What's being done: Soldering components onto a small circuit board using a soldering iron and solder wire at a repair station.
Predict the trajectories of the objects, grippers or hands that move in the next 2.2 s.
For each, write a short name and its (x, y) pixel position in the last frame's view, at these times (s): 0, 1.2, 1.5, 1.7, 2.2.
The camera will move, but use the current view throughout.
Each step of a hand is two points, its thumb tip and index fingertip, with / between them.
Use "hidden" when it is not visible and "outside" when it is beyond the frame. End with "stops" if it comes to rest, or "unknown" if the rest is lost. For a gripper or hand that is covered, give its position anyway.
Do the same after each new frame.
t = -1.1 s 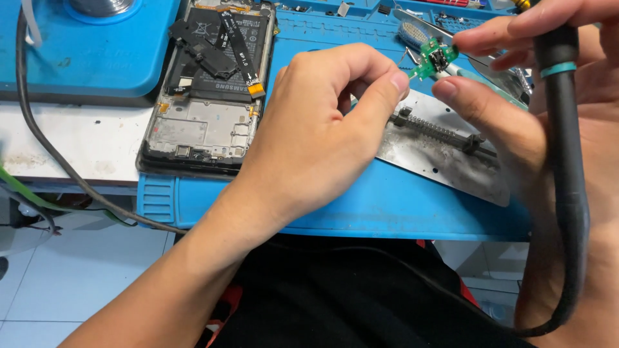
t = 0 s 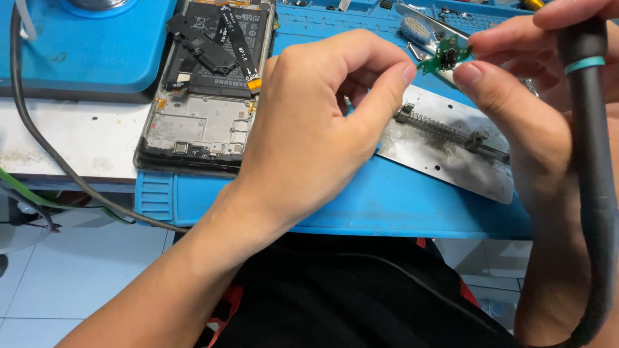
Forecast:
small green circuit board: (445, 57) (423, 94) (426, 92) (425, 93) (430, 89)
black soldering iron with teal ring: (586, 82) (534, 98) (533, 98) (529, 97) (547, 95)
left hand: (407, 69)/(412, 91) (409, 104)/(414, 112) (409, 100)/(409, 106) (411, 102)/(410, 109) (424, 88)/(404, 78)
right hand: (465, 65)/(534, 18) (420, 96)/(493, 42) (422, 101)/(493, 41) (421, 98)/(490, 42) (436, 87)/(504, 38)

